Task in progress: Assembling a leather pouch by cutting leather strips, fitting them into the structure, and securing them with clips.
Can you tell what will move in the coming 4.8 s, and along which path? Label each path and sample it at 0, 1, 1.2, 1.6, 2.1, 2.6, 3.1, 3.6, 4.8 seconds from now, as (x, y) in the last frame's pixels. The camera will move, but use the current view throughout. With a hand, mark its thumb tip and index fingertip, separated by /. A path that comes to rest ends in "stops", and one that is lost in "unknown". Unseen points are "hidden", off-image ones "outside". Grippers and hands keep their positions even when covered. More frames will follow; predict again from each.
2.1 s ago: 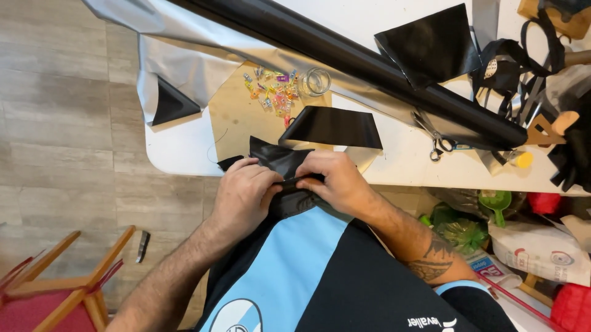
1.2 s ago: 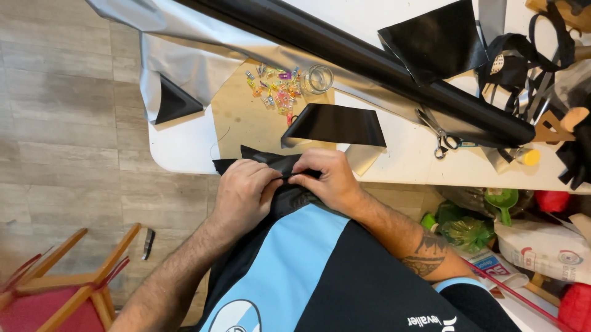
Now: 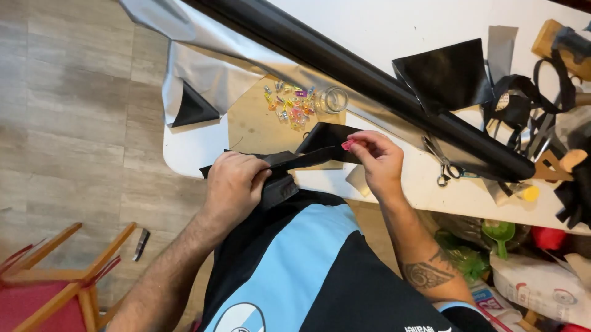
black leather pouch: (277, 180) (301, 192) (303, 186) (306, 192) (306, 190) (304, 194) (305, 201) (303, 209) (309, 217)
red sewing clip: (348, 145) (326, 167) (332, 163) (332, 169) (331, 169) (328, 173) hidden hidden (332, 204)
left hand: (268, 170)/(268, 168) (287, 237)/(282, 150) (298, 210)/(284, 145) (301, 225)/(295, 148) (298, 168)/(304, 164) (297, 167)/(299, 166) (299, 176)/(304, 171) (296, 191)/(302, 185) (294, 204)/(299, 205)
right hand: (348, 145)/(349, 137) (311, 174)/(313, 166) (317, 170)/(318, 162) (312, 170)/(311, 168) (314, 168)/(312, 168) (310, 175)/(310, 174) (315, 181)/(316, 180) (319, 183)/(319, 184) (330, 194)/(322, 192)

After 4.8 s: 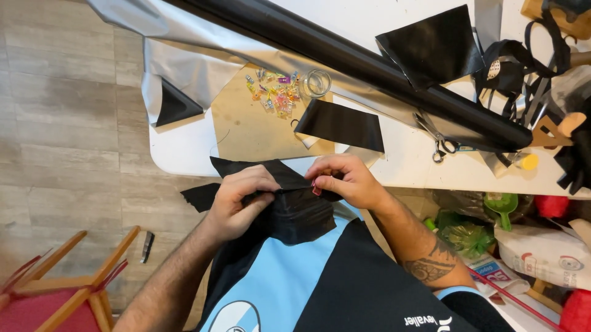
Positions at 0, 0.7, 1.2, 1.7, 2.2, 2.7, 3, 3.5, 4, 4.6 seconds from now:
black leather pouch: (294, 205) (298, 206) (301, 192) (297, 196) (295, 193) (292, 196) (292, 194) (292, 194) stops
red sewing clip: (317, 189) (315, 189) (327, 149) hidden hidden hidden hidden hidden hidden hidden
left hand: (276, 193)/(282, 193) (300, 194)/(297, 196) (290, 182)/(290, 182) (294, 187)/(294, 183) (292, 193)/(292, 189) (288, 193)/(287, 193) (290, 192)/(290, 193) (287, 189)/(284, 193) (290, 194)/(285, 196) (287, 195)/(280, 197)
right hand: (314, 179)/(307, 178) (309, 184)/(306, 184) (325, 132)/(322, 140) (307, 184)/(310, 182) (303, 188)/(309, 191) (299, 191)/(302, 189) (299, 191)/(306, 189) (298, 187)/(303, 191) (299, 190)/(300, 192) (310, 169)/(308, 167)

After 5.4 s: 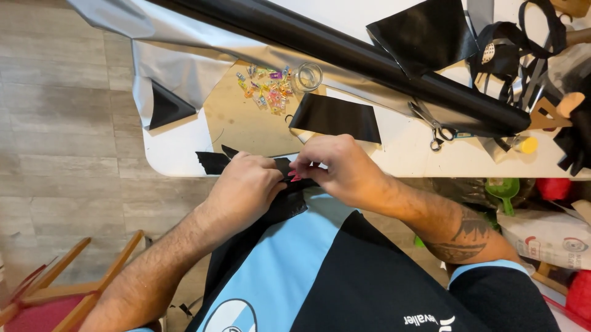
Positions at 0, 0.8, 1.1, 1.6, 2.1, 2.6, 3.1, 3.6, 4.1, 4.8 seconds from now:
black leather pouch: (288, 194) (285, 179) (291, 169) (292, 179) (293, 182) (295, 183) (296, 189) (295, 196) (289, 198) (263, 194)
red sewing clip: (295, 174) (316, 156) (324, 149) hidden hidden hidden hidden hidden hidden (289, 184)
left hand: (282, 187)/(275, 187) (268, 214)/(259, 128) (288, 201)/(274, 131) (284, 161)/(286, 158) (284, 161)/(292, 160) (289, 158)/(287, 162) (286, 163)/(288, 166) (289, 175)/(291, 173) (282, 188)/(287, 192) (253, 198)/(259, 204)
right hand: (297, 170)/(297, 173) (297, 164)/(299, 161) (302, 153)/(301, 150) (294, 159)/(294, 156) (299, 159)/(301, 159) (301, 159)/(298, 163) (301, 173)/(299, 171) (298, 173)/(300, 179) (302, 194)/(296, 189) (278, 113)/(281, 107)

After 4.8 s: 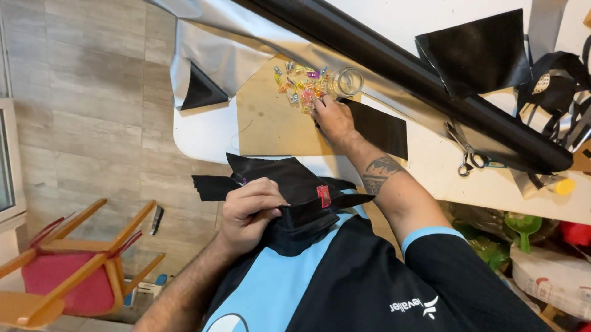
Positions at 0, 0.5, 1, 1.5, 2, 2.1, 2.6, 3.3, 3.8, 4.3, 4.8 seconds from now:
black leather pouch: (295, 201) (295, 188) (303, 189) (261, 197) (234, 169) (238, 168) (287, 180) (302, 229) (303, 229) (310, 213) (310, 204)
red sewing clip: (323, 196) (325, 186) (333, 189) (288, 189) (291, 189) (297, 190) hidden hidden hidden (333, 187) (316, 163)
clear bluish sewing clip: hidden (327, 118) (308, 142) (288, 135) (296, 122) (299, 116) (334, 236) hidden hidden hidden (325, 211)
left hand: (286, 204)/(290, 211) (293, 209)/(296, 211) (298, 211)/(299, 215) (247, 216)/(253, 217) (256, 232)/(259, 229) (267, 230)/(264, 229) (303, 230)/(302, 230) (305, 213)/(299, 209) (295, 207)/(301, 204) (300, 195)/(295, 195) (301, 189)/(299, 193)
right hand: (310, 112)/(316, 106) (325, 123)/(330, 114) (328, 133)/(329, 121) (290, 145)/(293, 141) (306, 126)/(307, 127) (328, 114)/(328, 112) (325, 218)/(354, 211) (309, 223)/(310, 217) (314, 223)/(314, 220) (322, 216)/(319, 187) (321, 185)/(328, 185)

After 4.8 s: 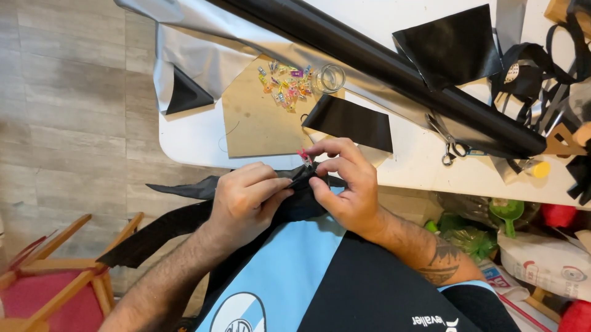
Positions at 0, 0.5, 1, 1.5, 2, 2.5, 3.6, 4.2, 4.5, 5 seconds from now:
black leather pouch: (300, 196) (299, 197) (281, 181) (271, 172) (294, 162) (295, 173) (285, 162) (279, 171) (275, 171) (280, 170)
red sewing clip: (304, 156) (311, 153) (284, 147) (278, 132) (301, 127) hidden hidden (322, 156) (317, 151) (318, 151)
clear bluish sewing clip: (308, 163) (286, 147) hidden hidden hidden hidden hidden (310, 176) (280, 174) (282, 167)
green sewing clip: hidden hidden hidden (307, 96) (305, 136) (301, 145) (320, 149) (305, 166) (301, 162) (309, 162)
yellow sewing clip: hidden hidden hidden hidden hidden hidden hidden (292, 108) (302, 119) (300, 160)
left hand: (290, 182)/(289, 186) (291, 177)/(290, 181) (265, 172)/(262, 173) (260, 156)/(256, 162) (288, 145)/(280, 154) (291, 151)/(281, 158) (271, 143)/(266, 151) (255, 160)/(251, 170) (250, 155)/(246, 167) (260, 156)/(254, 166)
right hand: (310, 176)/(317, 176) (309, 177)/(308, 175) (305, 111)/(300, 99) (307, 104)/(309, 106) (303, 139)/(313, 139) (295, 160)/(294, 139) (303, 156)/(305, 135) (289, 113)/(292, 112) (300, 121)/(300, 119) (303, 158)/(309, 155)

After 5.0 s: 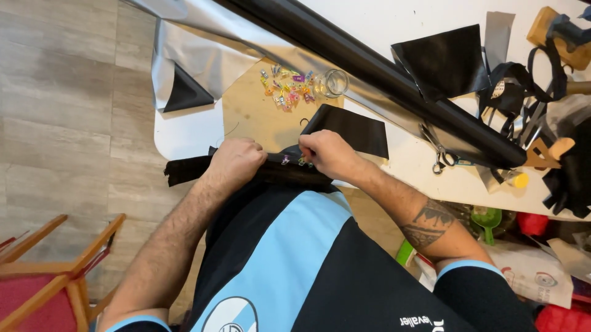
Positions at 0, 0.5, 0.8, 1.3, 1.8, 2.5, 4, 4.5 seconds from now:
black leather pouch: (282, 171) (282, 172) (278, 169) (278, 168) (277, 169) (260, 169) (249, 186) (260, 182)
yellow sewing clip: (302, 160) (293, 162) (290, 161) (287, 157) (289, 155) hidden hidden hidden
pink sewing clip: hidden hidden (288, 104) (287, 105) (276, 133) hidden hidden hidden
left hand: (262, 156)/(255, 166) (255, 160)/(251, 170) (253, 157)/(248, 167) (250, 151)/(246, 161) (253, 147)/(247, 160) (249, 150)/(241, 155) (237, 161)/(244, 157) (241, 157)/(250, 149)
right hand: (305, 159)/(311, 156) (299, 122)/(299, 117) (285, 110)/(290, 108) (282, 112)/(286, 112) (278, 136)/(277, 124) (260, 159)/(267, 155) (265, 167)/(280, 170) (270, 167)/(279, 167)

